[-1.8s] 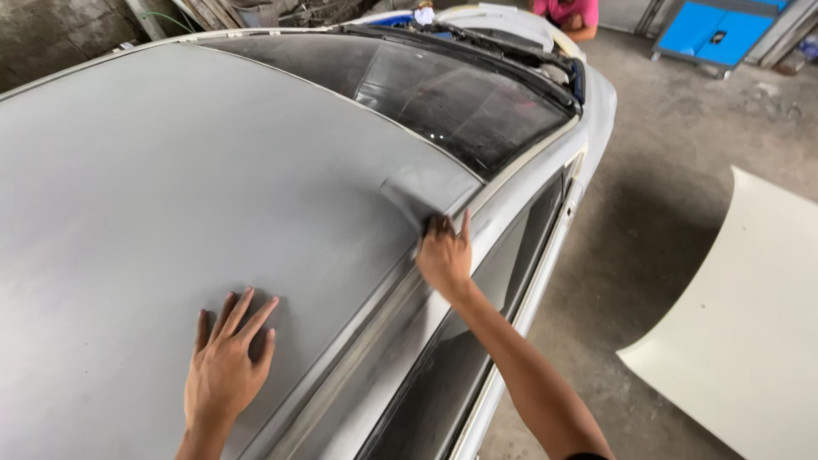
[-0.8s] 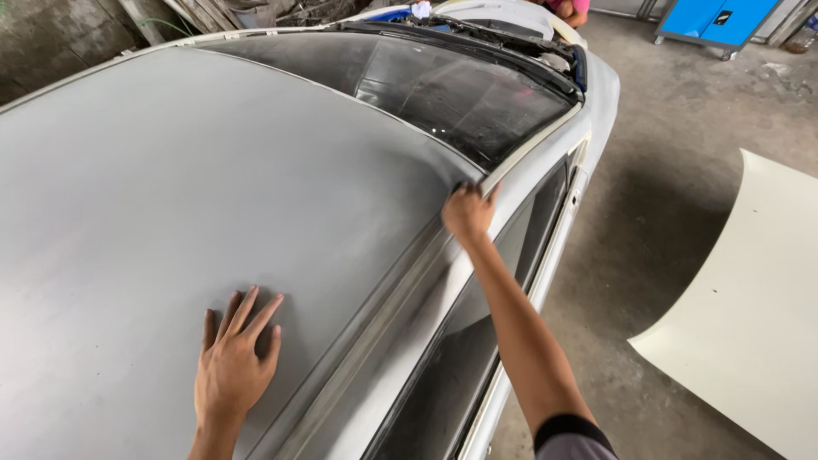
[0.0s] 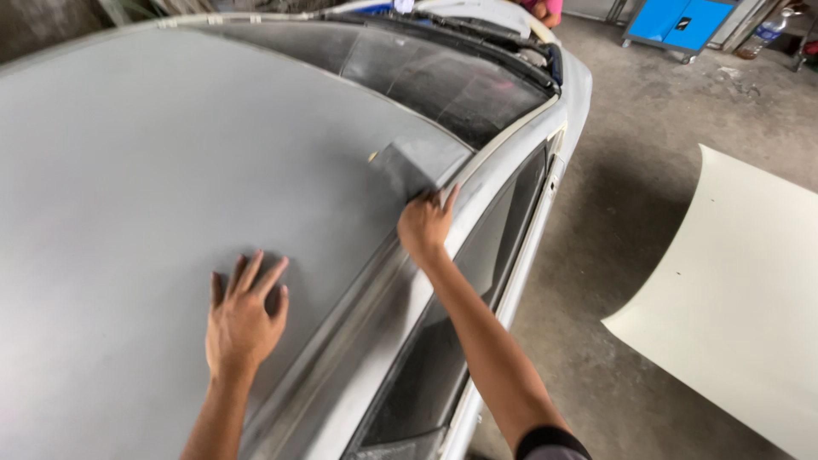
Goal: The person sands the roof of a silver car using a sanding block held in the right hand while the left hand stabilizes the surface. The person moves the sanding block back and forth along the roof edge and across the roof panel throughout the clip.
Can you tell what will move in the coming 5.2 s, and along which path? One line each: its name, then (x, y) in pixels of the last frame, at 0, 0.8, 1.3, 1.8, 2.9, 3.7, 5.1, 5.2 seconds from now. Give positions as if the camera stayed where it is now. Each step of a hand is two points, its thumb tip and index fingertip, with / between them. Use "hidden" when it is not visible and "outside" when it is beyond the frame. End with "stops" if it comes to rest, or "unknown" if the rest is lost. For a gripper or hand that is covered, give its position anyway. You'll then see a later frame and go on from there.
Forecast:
dark gray folded sandpaper: (405, 175) (313, 269) (318, 271) (253, 351) (275, 339) (286, 316) (439, 161) (424, 173)
left hand: (284, 288)/(284, 260) outside/(223, 421) (247, 452)/(242, 409) outside/(228, 426) outside/(176, 433) (186, 459)/(193, 412) (248, 379)/(266, 333) (286, 351)/(305, 308)
right hand: (410, 227)/(418, 227) (321, 318)/(339, 299) (325, 329)/(343, 301) (295, 403)/(312, 353) (299, 385)/(316, 351) (327, 352)/(341, 316) (442, 200)/(443, 208) (436, 207)/(442, 205)

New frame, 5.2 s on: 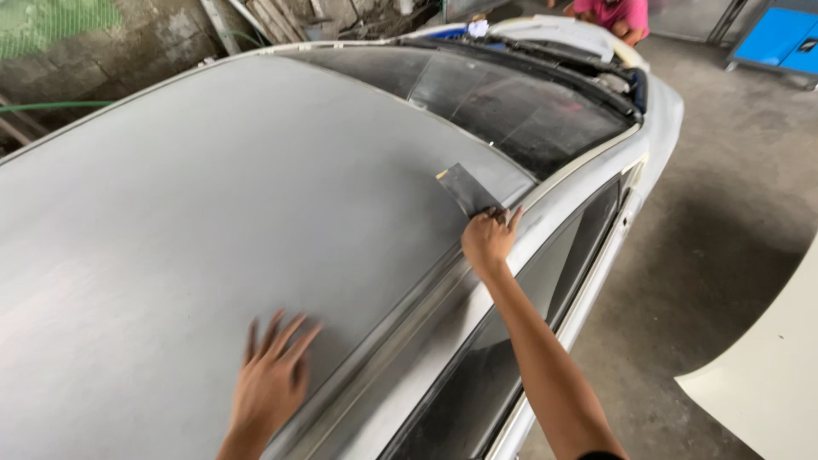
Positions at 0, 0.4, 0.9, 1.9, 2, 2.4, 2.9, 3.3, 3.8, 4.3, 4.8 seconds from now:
dark gray folded sandpaper: (469, 192) (499, 176) (490, 175) (455, 205) (420, 240) (421, 238) (296, 354) (232, 416) outside outside outside
left hand: (311, 348)/(332, 310) (395, 292)/(408, 276) (397, 279)/(413, 260) (385, 286)/(400, 267) (379, 285)/(397, 267) (274, 417)/(286, 375) outside/(242, 436) outside outside outside outside/(336, 447)
right hand: (479, 227)/(486, 225) (501, 209)/(501, 217) (510, 181)/(515, 178) (471, 235)/(477, 238) (445, 256)/(453, 250) (425, 280)/(435, 296) (316, 406)/(338, 375) outside/(276, 436) outside outside outside/(339, 428)

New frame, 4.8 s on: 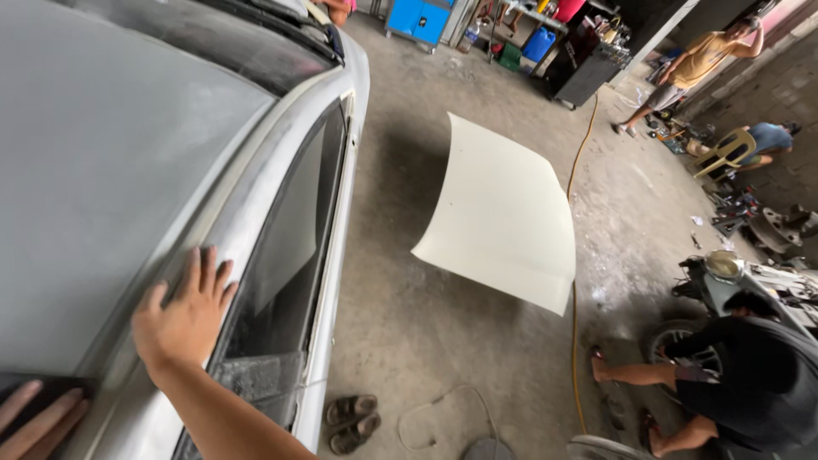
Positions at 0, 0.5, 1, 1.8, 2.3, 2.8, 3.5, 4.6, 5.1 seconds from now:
dark gray folded sandpaper: (38, 402) (55, 348) outside (46, 308) outside outside (16, 336) (24, 342) outside
left hand: (156, 332)/(201, 290) (121, 393)/(138, 339) (66, 396)/(108, 346) (115, 359)/(127, 328) (82, 417)/(104, 379) (105, 396)/(118, 356) (103, 361)/(140, 317) (96, 403)/(123, 348) (61, 440)/(98, 381)
right hand: (173, 279)/(211, 241) (197, 295)/(222, 254) (184, 279)/(203, 237) (192, 281)/(208, 240) (193, 279)/(209, 239) (196, 280)/(210, 240) (200, 276)/(211, 234) (198, 265)/(208, 227) (192, 263)/(204, 222)

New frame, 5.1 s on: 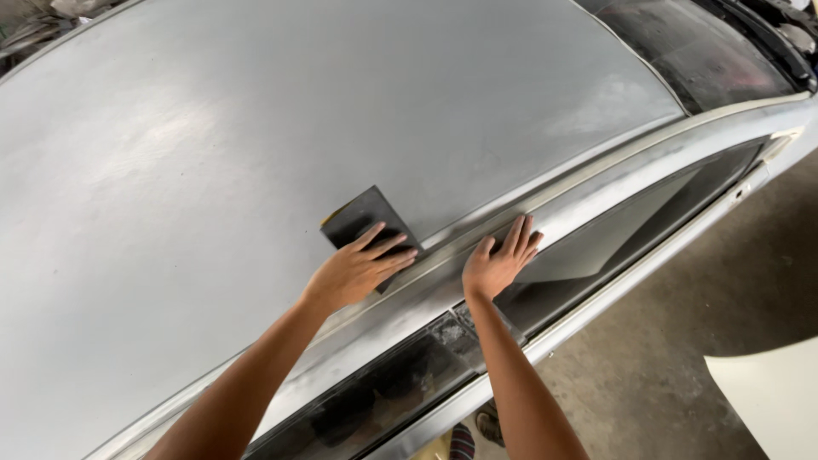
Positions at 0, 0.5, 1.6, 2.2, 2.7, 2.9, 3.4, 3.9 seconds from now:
dark gray folded sandpaper: (369, 229) (359, 226) (378, 282) (460, 283) (408, 287) (403, 243) (391, 215) (397, 211)
left hand: (366, 286)/(399, 267) (372, 274)/(407, 261) (340, 254)/(338, 251) (420, 303)/(387, 280) (378, 299)/(399, 283) (391, 333)/(374, 307) (390, 330)/(389, 296) (400, 325)/(398, 293)
right hand: (496, 232)/(529, 205) (490, 228)/(522, 200) (489, 221)/(534, 189) (477, 289)/(485, 276) (414, 314)/(377, 308) (418, 275)/(373, 291) (437, 239)/(397, 262) (416, 257)/(382, 268)

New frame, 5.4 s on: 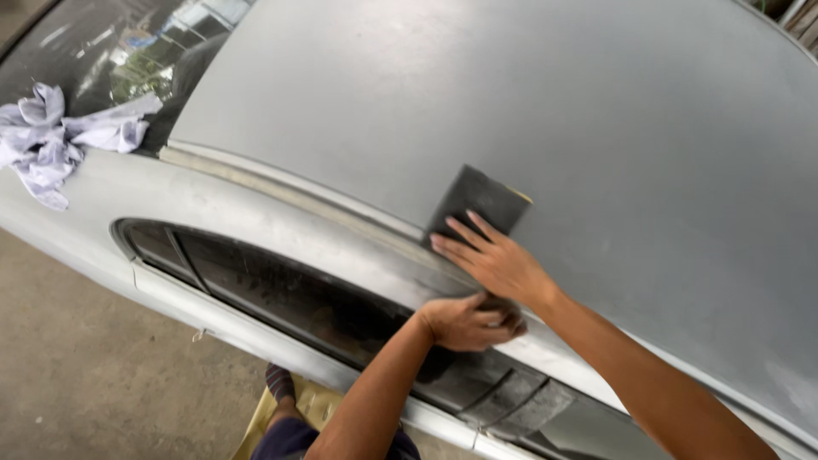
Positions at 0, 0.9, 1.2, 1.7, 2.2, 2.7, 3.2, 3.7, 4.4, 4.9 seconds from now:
dark gray folded sandpaper: (477, 212) (436, 196) (452, 206) (434, 196) (404, 187) (392, 182) (416, 195) (428, 202) (365, 174) (349, 165)
left hand: (505, 342)/(537, 327) (463, 331)/(498, 320) (462, 334)/(497, 323) (460, 334)/(495, 324) (466, 337)/(500, 327) (461, 336)/(494, 329) (466, 339)/(499, 329) (448, 336)/(483, 325) (399, 304)/(424, 302) (398, 300)/(426, 298)
right hand: (480, 275)/(446, 251) (446, 261)/(415, 237) (439, 259)/(407, 235) (430, 254)/(398, 230) (407, 245)/(377, 222) (399, 232)/(362, 215) (408, 245)/(373, 221) (410, 245)/(374, 226) (379, 231)/(346, 211) (351, 212)/(316, 197)

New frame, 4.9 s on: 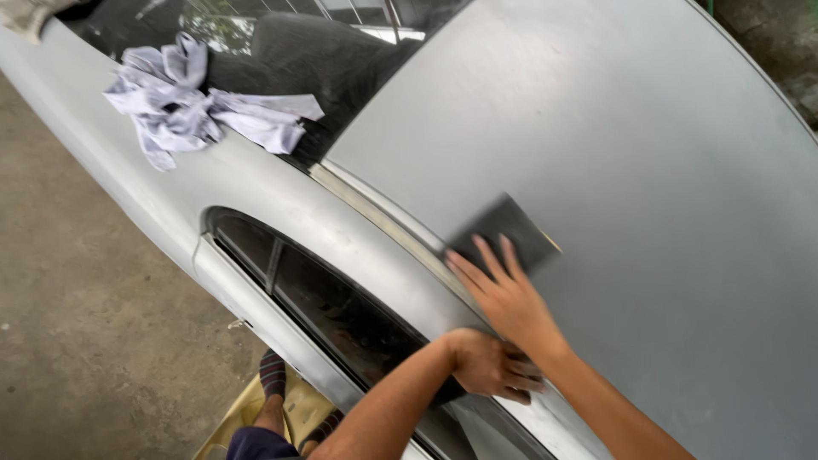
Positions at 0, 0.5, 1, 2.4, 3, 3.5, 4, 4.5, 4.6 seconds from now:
dark gray folded sandpaper: (501, 243) (508, 245) (512, 254) (474, 211) (464, 211) (472, 222) (458, 225) (466, 213) (465, 211)
left hand: (507, 397)/(536, 405) (509, 398)/(540, 404) (508, 397)/(540, 402) (423, 326)/(471, 328) stops
right hand: (485, 289)/(455, 261) (481, 287)/(454, 258) (478, 288)/(452, 254) (480, 257)/(436, 239) (459, 265)/(427, 228) (457, 271)/(421, 230) (454, 263)/(423, 235) stops

